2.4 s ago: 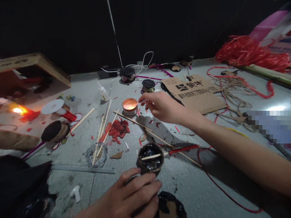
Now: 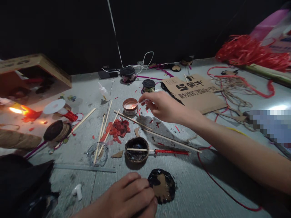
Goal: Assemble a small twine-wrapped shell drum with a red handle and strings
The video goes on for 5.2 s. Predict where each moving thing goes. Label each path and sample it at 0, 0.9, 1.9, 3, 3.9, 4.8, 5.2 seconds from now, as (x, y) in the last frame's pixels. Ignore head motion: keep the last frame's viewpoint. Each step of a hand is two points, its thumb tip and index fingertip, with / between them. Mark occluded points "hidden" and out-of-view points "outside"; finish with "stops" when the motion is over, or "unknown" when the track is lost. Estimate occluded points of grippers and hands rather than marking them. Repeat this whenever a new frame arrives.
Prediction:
translucent glue stick: (138, 103) (138, 102) (137, 102) (138, 103) (138, 102) (177, 165) (172, 168)
left hand: (149, 203)/(157, 204) (155, 205)/(157, 199) (149, 195)/(155, 199) (147, 193)/(153, 200) (147, 199)/(152, 200) outside/(157, 209) outside/(160, 206)
right hand: (149, 106)/(139, 104) (152, 107)/(139, 104) (154, 108)/(139, 106) (152, 108)/(139, 107) (149, 104)/(139, 104) (184, 167)/(183, 166) (182, 174)/(176, 171)

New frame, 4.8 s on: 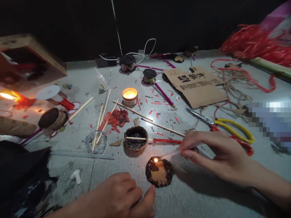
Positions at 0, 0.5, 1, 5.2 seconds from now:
translucent glue stick: (175, 152) (170, 155) (171, 155) (142, 86)
left hand: (149, 205)/(153, 192) (139, 204)/(156, 189) (144, 201)/(154, 185) (142, 204)/(137, 207)
right hand: (182, 154)/(181, 153) (180, 160)/(174, 157) (179, 159)/(175, 160) (146, 88)/(140, 88)

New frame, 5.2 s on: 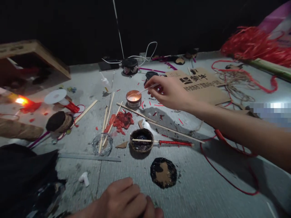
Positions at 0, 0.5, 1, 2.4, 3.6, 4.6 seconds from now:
twine-wrapped drum shell with red handle: (141, 142) (141, 142) (148, 149) (154, 154) stops
translucent glue stick: (147, 89) (143, 93) stops
left hand: (152, 205)/(147, 208) (136, 155)/(124, 125) (140, 160)/(134, 134) (140, 177)/(130, 203) (145, 168)/(136, 142) (141, 164)/(140, 140)
right hand: (150, 91)/(145, 91) (147, 95)/(143, 94) (147, 96)/(142, 95) (150, 95)/(144, 95) stops

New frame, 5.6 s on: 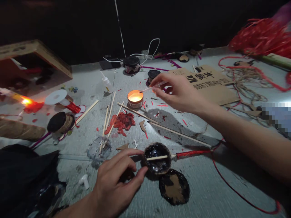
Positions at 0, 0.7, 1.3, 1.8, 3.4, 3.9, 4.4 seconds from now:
translucent glue stick: (151, 87) (178, 141) (180, 146) (183, 150) (194, 157) (191, 156) (197, 120)
left hand: (141, 165)/(134, 176) (149, 176)/(143, 142) (150, 172)/(145, 141) (143, 172)/(146, 146) (146, 175)/(149, 145) unknown
right hand: (152, 91)/(148, 91) (190, 140)/(185, 144) (194, 147)/(187, 149) (202, 156)/(192, 157) (198, 156)/(202, 157) (196, 155)/(199, 158) (203, 116)/(202, 120)

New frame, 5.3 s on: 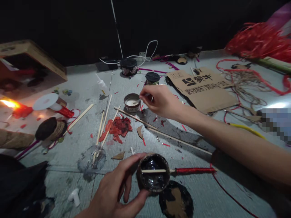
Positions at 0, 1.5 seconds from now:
left hand: (143, 189)/(142, 156) (151, 186)/(148, 159)

